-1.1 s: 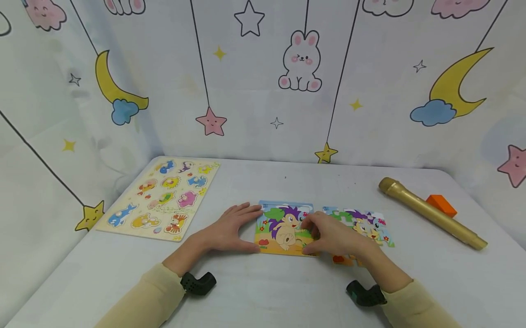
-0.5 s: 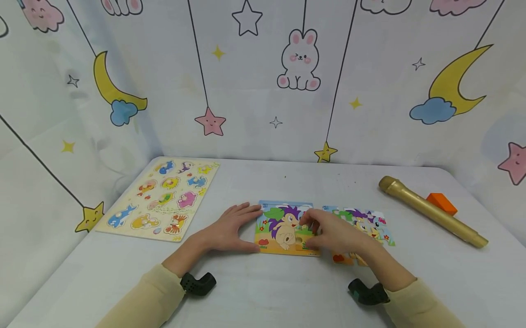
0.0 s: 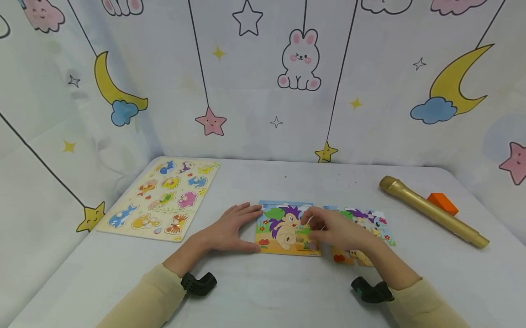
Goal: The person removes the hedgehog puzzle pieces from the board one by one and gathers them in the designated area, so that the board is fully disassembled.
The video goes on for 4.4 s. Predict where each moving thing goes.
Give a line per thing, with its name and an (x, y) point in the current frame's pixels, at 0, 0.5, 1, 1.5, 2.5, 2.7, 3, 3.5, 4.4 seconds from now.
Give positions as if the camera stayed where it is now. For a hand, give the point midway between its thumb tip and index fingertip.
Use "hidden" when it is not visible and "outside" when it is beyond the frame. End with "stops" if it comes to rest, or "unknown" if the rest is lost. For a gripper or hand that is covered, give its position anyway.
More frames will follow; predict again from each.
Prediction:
green and orange jigsaw piece: (306, 231) (321, 227) (362, 236) (388, 248) stops
right hand: (307, 231) (322, 224) (363, 235) (391, 246) (391, 250) (391, 251) (391, 252) (389, 254) (391, 249)

